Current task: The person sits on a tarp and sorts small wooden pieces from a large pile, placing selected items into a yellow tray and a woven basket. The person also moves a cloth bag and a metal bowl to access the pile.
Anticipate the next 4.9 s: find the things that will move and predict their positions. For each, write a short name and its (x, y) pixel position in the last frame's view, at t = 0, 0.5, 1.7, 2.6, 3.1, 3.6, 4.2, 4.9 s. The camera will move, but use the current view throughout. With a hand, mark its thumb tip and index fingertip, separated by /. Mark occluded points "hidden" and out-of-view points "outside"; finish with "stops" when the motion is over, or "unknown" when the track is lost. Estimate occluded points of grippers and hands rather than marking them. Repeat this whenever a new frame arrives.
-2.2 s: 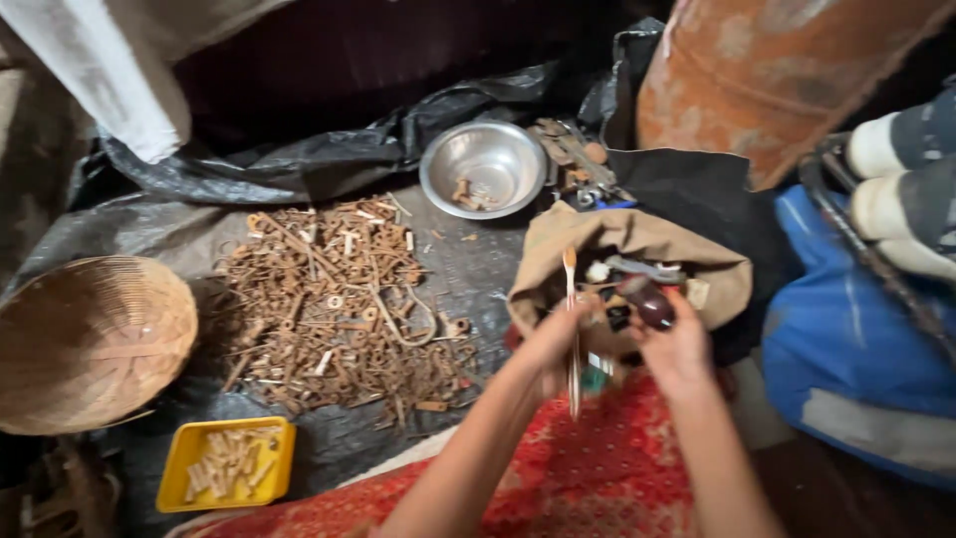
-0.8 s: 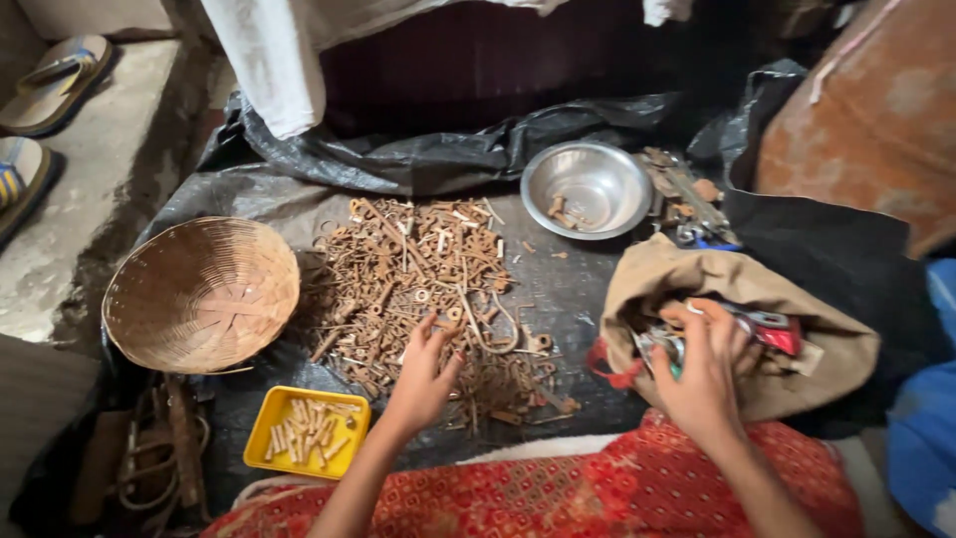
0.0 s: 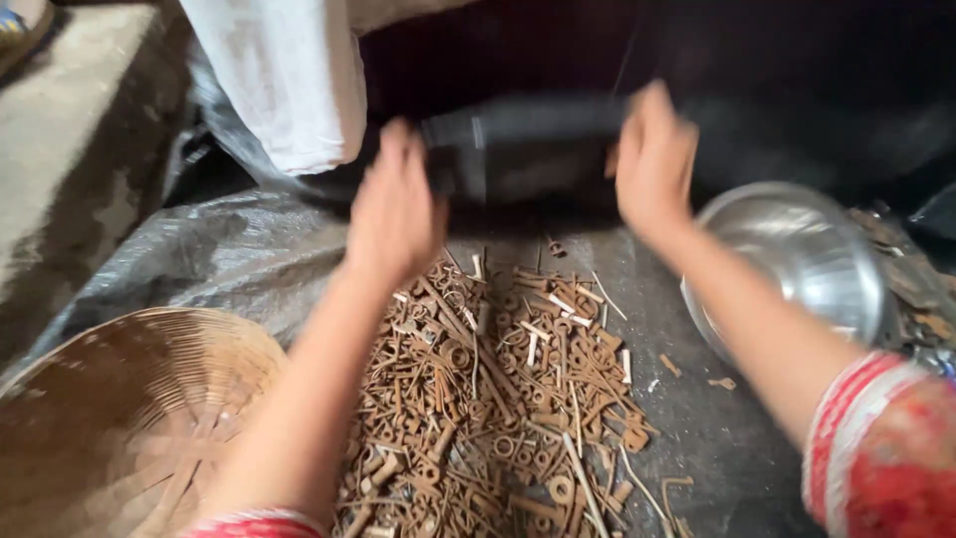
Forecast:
long rusty rod: (466, 338) (466, 338) (466, 338) (454, 282) (606, 232) (598, 238) (598, 216) (597, 163)
black plastic tarp: (523, 149) (522, 126) (516, 109) stops
left hand: (430, 206)/(403, 144) (414, 206)/(412, 126) (462, 492)/(420, 427) (453, 484)/(422, 427) (451, 480)/(424, 425) (452, 469)/(425, 415) (452, 471)/(426, 417) (466, 491)/(442, 430)
right hand: (637, 127)/(636, 121) (595, 150)/(636, 56) (590, 407)/(585, 349) (501, 336)/(507, 334) (603, 326)/(589, 328) (588, 321)/(584, 317) (592, 268)/(590, 266) (576, 216)/(580, 213)

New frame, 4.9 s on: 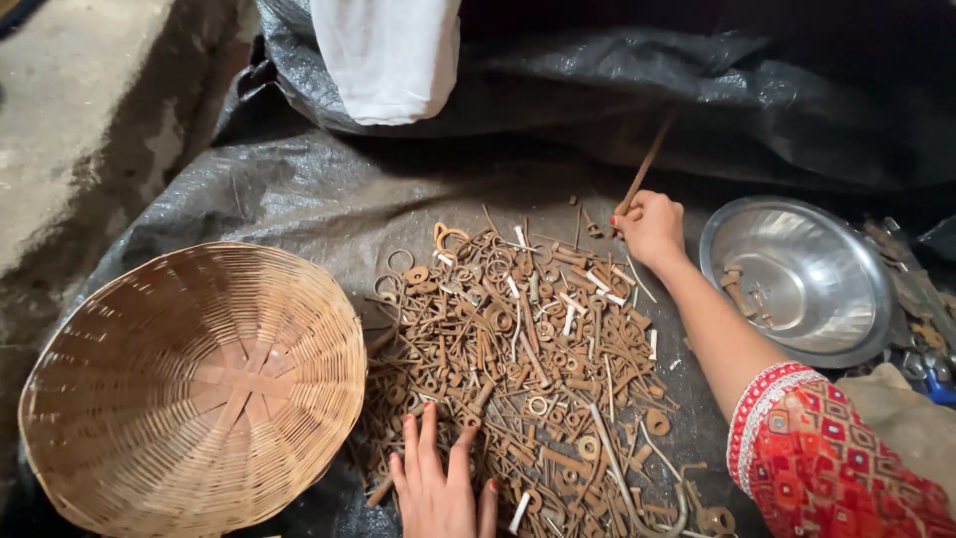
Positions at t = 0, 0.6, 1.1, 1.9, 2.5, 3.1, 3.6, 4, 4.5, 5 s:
bent metal wire hook: (642, 493) (642, 493) hidden hidden hidden (588, 491) (641, 503) stops
short rusty metal pin: hidden hidden hidden hidden hidden (565, 518) outside outside outside hidden
left hand: (489, 489)/(468, 425) (477, 478)/(455, 415) (465, 471)/(435, 423) (468, 473)/(434, 423) (476, 479)/(441, 427) outside/(530, 487) outside outside outside outside
right hand: (619, 218)/(623, 216) (631, 235)/(641, 224) (562, 390)/(562, 361) (529, 443)/(508, 421) (513, 424)/(526, 379) (592, 518)/(589, 518) outside outside outside outside

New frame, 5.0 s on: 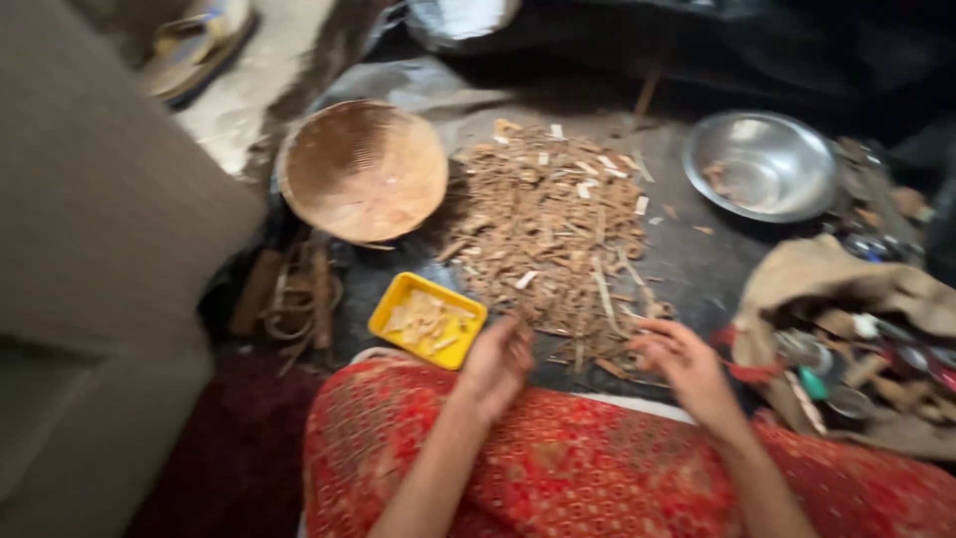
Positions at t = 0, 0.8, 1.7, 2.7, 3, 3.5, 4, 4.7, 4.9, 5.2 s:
bent metal wire hook: (620, 299) (620, 299) (620, 299) (306, 273) (319, 269) stops
small flat rusty piece: (612, 368) (612, 368) (612, 368) (612, 368) (626, 363) (683, 338) hidden hidden hidden hidden
left hand: (514, 317)/(523, 319) (412, 273)/(410, 256) (524, 344)/(536, 325) (376, 291)/(368, 260) (542, 346)/(544, 329) (570, 389)/(580, 380) (570, 391)/(575, 385) (561, 359)/(563, 348) stops
right hand: (650, 346)/(638, 326) (643, 352)/(640, 341) (604, 346)/(601, 330) (640, 343)/(644, 341) (627, 372)/(633, 367) (691, 346)/(689, 340) (787, 354)/(794, 338) (673, 378)/(674, 360) (675, 366)/(679, 362) (845, 354)/(855, 342)

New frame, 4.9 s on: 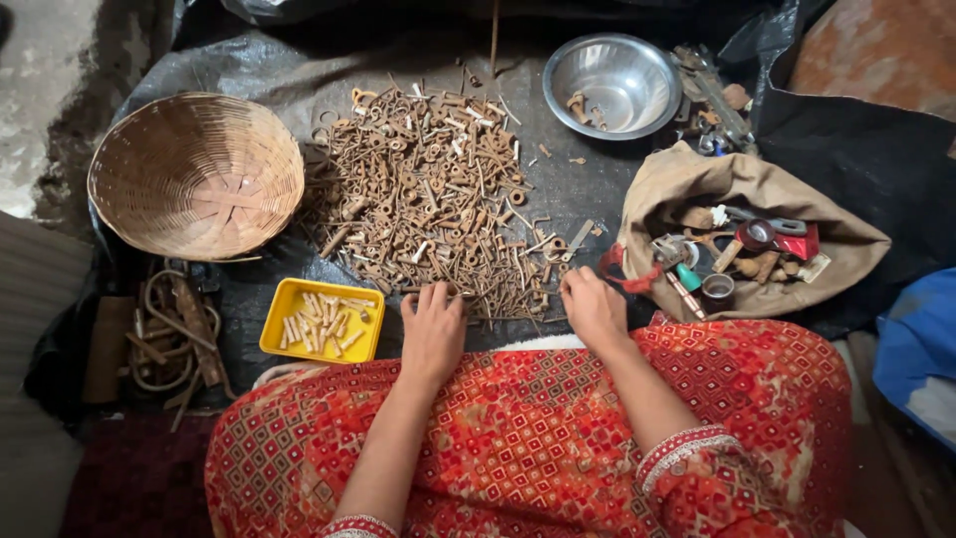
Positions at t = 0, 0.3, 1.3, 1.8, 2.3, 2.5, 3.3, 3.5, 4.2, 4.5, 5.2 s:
small orange-brown piece: hidden hidden hidden hidden (544, 287) (558, 262) hidden hidden hidden hidden hidden
left hand: (460, 315)/(458, 303) (460, 313)/(458, 300) (455, 310)/(456, 300) (458, 309)/(457, 298) (459, 309)/(457, 298) (466, 308)/(464, 292) (916, 417)/(941, 395) (890, 397)/(914, 369) (484, 294)/(476, 269) (481, 320)/(461, 268) (477, 319)/(468, 276)
right hand: (562, 291)/(565, 285) (687, 238)/(693, 225) (544, 278)/(550, 278) (544, 285)/(544, 284) (538, 289)/(548, 288) (550, 273)/(560, 272) (952, 490)/outside (941, 446)/(946, 437) (557, 272)/(561, 245) (515, 295)/(512, 248) (518, 304)/(511, 283)

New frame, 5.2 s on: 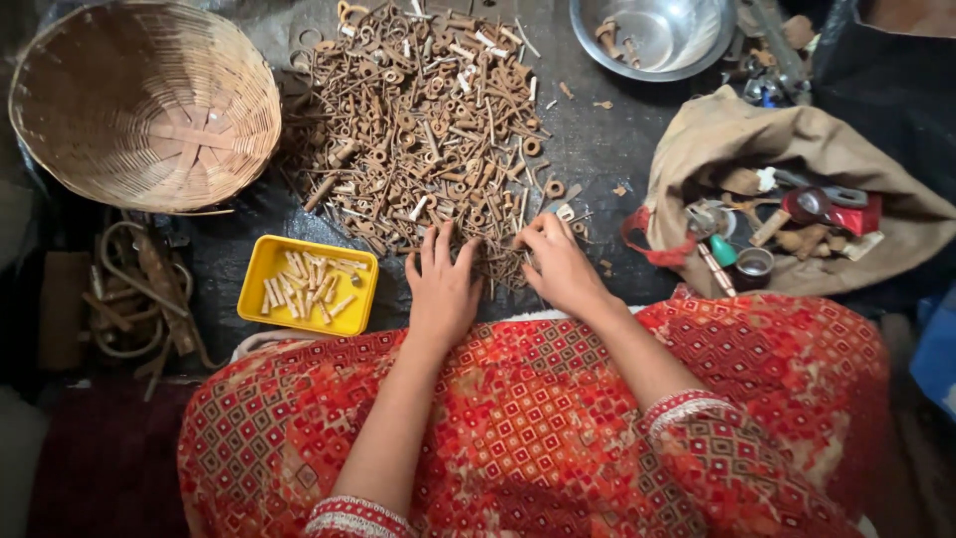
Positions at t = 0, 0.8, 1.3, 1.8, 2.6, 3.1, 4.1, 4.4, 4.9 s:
left hand: (481, 283)/(473, 237) (486, 326)/(483, 269) (525, 349)/(526, 291) (490, 326)/(482, 297) (482, 289)/(472, 261) (476, 219)/(470, 214) (320, 157)/(305, 147) (476, 241)/(474, 233) (475, 225)/(473, 226)
right hand: (526, 269)/(520, 245) (582, 288)/(579, 272) (605, 285)/(603, 277) (604, 264)/(600, 246) (515, 258)/(524, 253) (523, 222)/(524, 225) (532, 227)/(524, 223) (523, 252)/(522, 235) (557, 260)/(562, 251)

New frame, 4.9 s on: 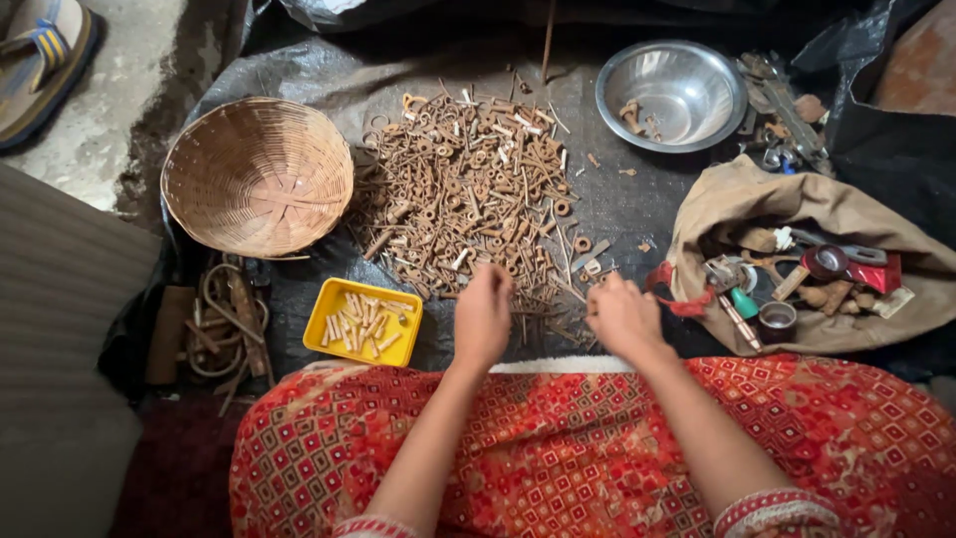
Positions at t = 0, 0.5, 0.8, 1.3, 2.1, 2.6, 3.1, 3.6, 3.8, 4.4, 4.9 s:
bunch of rusty nails: (493, 281) (467, 300) (480, 299) (504, 296) (501, 302) (398, 259) (279, 209) stops
few rusty nails: hidden hidden hidden hidden hidden hidden hidden hidden (453, 287) (467, 312) (493, 311)
left hand: (503, 286)/(502, 286) (438, 282)/(468, 275) (504, 319)/(509, 306) (502, 291)/(512, 280) (486, 273)/(507, 273) (194, 220)/(221, 188) (502, 299)/(508, 285) (492, 295)/(490, 288) (467, 278)/(467, 285) (440, 290)/(477, 286) (473, 281)/(508, 283)
right hand: (589, 321)/(594, 313) (586, 281)/(596, 282) (579, 295)/(586, 290) (575, 288)/(567, 276) (553, 284)/(545, 272) (578, 282)/(567, 278) (553, 298)/(547, 279) (576, 307)/(570, 292) (575, 300)/(569, 289) (545, 313)/(549, 303) (552, 294)/(543, 294)

